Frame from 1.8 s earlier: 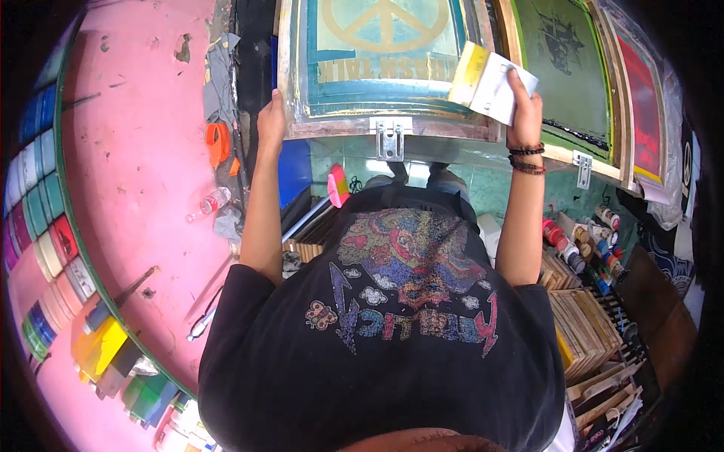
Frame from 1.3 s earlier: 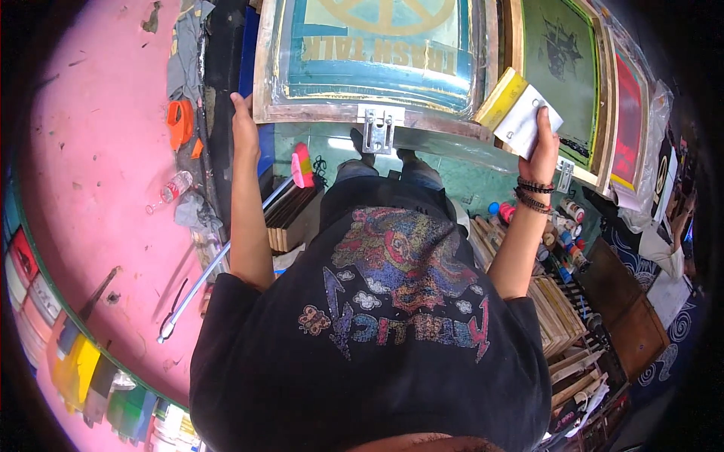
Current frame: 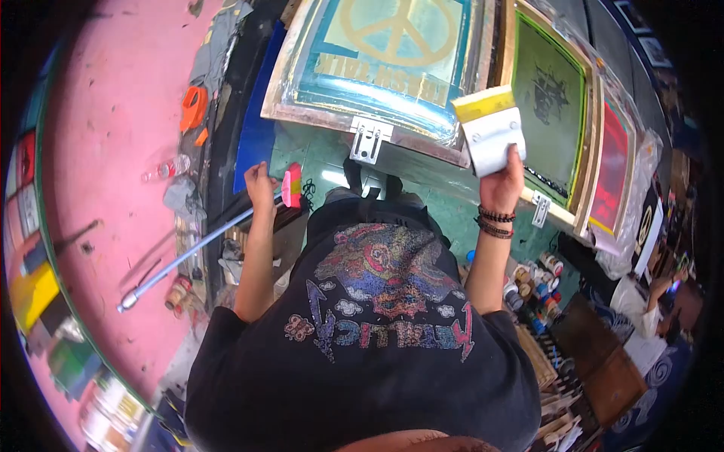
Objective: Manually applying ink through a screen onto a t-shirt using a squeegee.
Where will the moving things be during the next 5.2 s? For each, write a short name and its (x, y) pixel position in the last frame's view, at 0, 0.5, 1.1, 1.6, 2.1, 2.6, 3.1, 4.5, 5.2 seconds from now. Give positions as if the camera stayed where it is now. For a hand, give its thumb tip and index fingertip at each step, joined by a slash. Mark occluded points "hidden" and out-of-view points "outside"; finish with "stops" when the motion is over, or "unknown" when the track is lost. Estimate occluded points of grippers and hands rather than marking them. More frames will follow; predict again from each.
small metal squeegee with yellow blade: (490, 130) (509, 136) (503, 71) outside outside outside outside outside outside
left hand: (263, 161)/(260, 164) (315, 191)/(317, 191) (267, 148)/(271, 148) (272, 90)/(276, 93) (281, 88)/(282, 89) stops
right hand: (516, 147)/(507, 131) (523, 148)/(523, 132) (512, 78)/(515, 72) outside outside outside outside outside outside

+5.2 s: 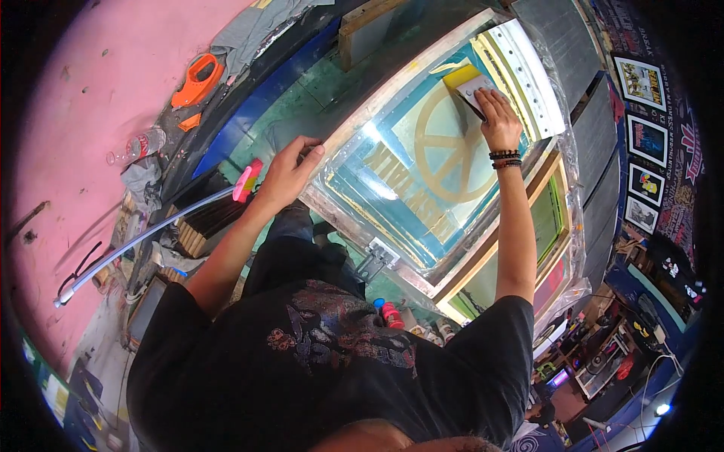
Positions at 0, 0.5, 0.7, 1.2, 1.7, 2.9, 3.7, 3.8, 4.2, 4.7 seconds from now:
small metal squeegee with yellow blade: (471, 88) (530, 121) (548, 189) (465, 366) (415, 388) (302, 245) (451, 391) (452, 391) (461, 384) (456, 367)
left hand: (320, 149)/(317, 143) (307, 143)/(305, 135) (324, 153)/(320, 139) (437, 375)/(444, 362) (411, 391)/(409, 383) (286, 274)/(283, 237) (456, 392)/(457, 383) (457, 393)/(458, 384) (466, 385)/(464, 379) (461, 369)/(460, 364)
right hand: (492, 110)/(479, 91) (529, 139)/(536, 134) (540, 213)/(548, 203) (456, 380)/(464, 369) (399, 395)/(401, 385) (389, 337)/(392, 312) (413, 375)/(413, 370) (416, 374)/(415, 371) (427, 374)/(412, 381) (433, 365)/(420, 382)

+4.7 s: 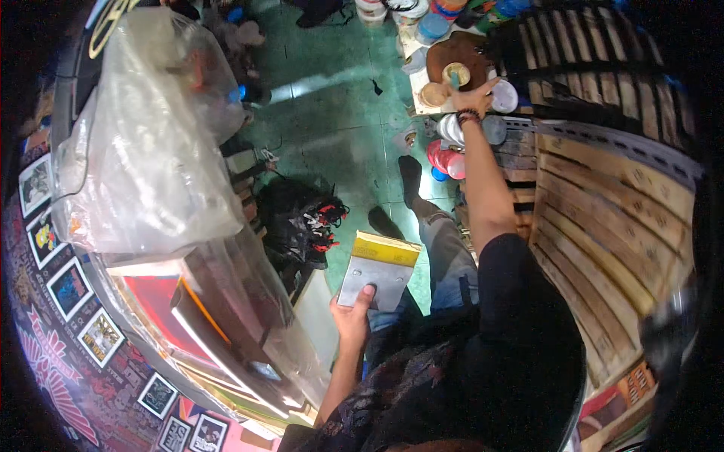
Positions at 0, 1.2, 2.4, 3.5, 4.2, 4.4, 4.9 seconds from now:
small metal squeegee with yellow blade: (379, 270) (380, 235) (320, 448) outside (445, 450) (437, 450) (433, 449)
small cup of pale yellow ink: (456, 75) (457, 73) hidden (403, 424) (397, 439) (394, 440) (391, 443)
left hand: (366, 288)/(364, 281) (373, 247)/(369, 244) outside/(325, 439) outside outside/(451, 449) outside/(443, 448) (436, 451)/(437, 447)
right hand: (445, 84)/(501, 78) (445, 73)/(479, 53) (351, 298)/(321, 274) (405, 412)/(392, 424) (398, 430)/(392, 437) (394, 429)/(389, 437) (390, 431)/(387, 440)

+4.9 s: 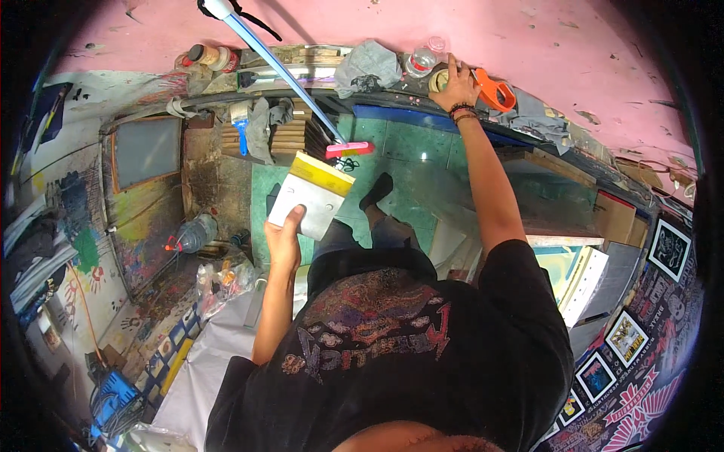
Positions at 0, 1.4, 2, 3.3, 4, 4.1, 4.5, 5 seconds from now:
small metal squeegee with yellow blade: (310, 197) (414, 116) (410, 105) (411, 97) (401, 104) (401, 103) (406, 105) (407, 105)
teal ink spatula: hidden (474, 115) (481, 110) (468, 131) (470, 108) (465, 105) (462, 100) (457, 118)
left hand: (299, 207)/(298, 195) (407, 117)/(408, 115) (407, 86)/(404, 86) (405, 77)/(403, 78) (387, 91)/(396, 98) (389, 91)/(397, 99) (395, 91)/(404, 99) (397, 90)/(404, 97)
right hand: (434, 94)/(451, 55) (482, 134)/(479, 134) (504, 132)/(506, 123) (492, 146)/(492, 139) (490, 131)/(486, 137) (486, 129)/(483, 137) (482, 125)/(479, 131) (477, 143)/(473, 150)

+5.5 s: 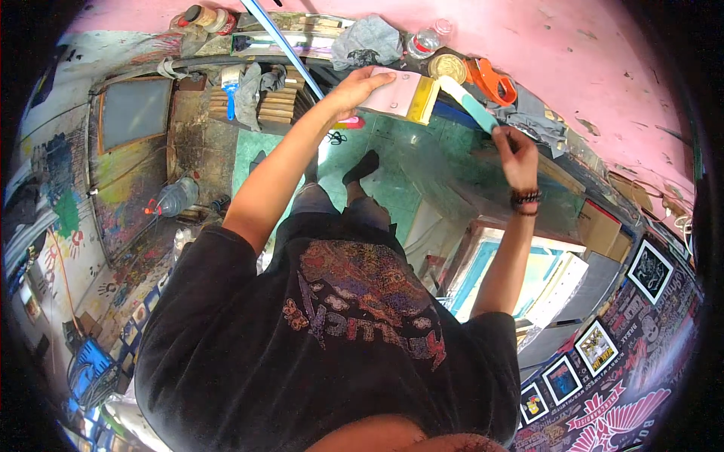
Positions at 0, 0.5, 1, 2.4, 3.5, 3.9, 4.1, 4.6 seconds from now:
small metal squeegee with yellow blade: (403, 95) (401, 98) (398, 94) (403, 95) (328, 111) (344, 114) (354, 128) (358, 199)
teal ink spatula: (472, 107) (468, 103) (456, 118) (470, 106) (466, 85) (474, 93) stops
left hand: (393, 74)/(395, 77) (392, 76)/(392, 74) (393, 73)/(392, 69) (396, 73)/(391, 61) (328, 94)/(353, 107) (342, 99)/(362, 113) (353, 111)/(361, 131) (367, 189)/(366, 207)
right hand: (496, 130)/(497, 137) (494, 121)/(500, 121) (481, 134)/(485, 135) (490, 124)/(490, 138) (473, 101)/(480, 86) (555, 160)/(557, 141) outside outside

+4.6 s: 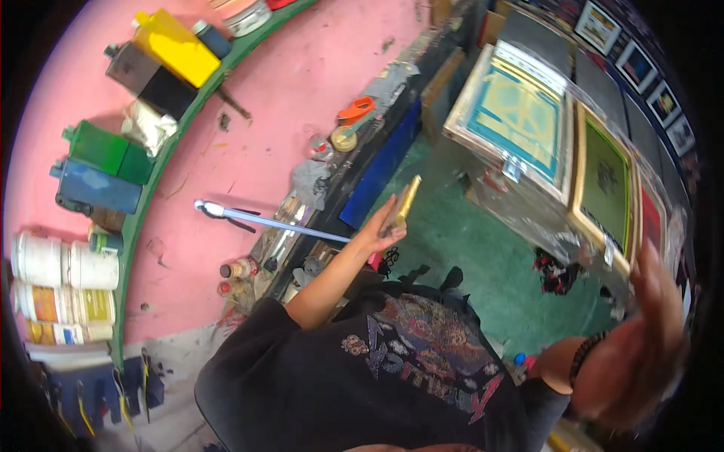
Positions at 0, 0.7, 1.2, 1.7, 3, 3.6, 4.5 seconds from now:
small metal squeegee with yellow blade: (399, 207) (565, 316) (527, 387) (402, 381) (355, 312) (347, 316) (353, 352)
left hand: (392, 196)/(408, 204) (555, 284)/(555, 279) (530, 366)/(530, 361) (496, 352)/(495, 345) (470, 344)/(477, 337) (464, 342)/(467, 336) (488, 325)/(489, 318)
right hand: (640, 320)/(651, 263) (534, 329)/(536, 321) (509, 381)/(509, 377) (399, 371)/(397, 367) (352, 303)/(350, 300) (339, 310)/(339, 306) (372, 331)/(367, 330)

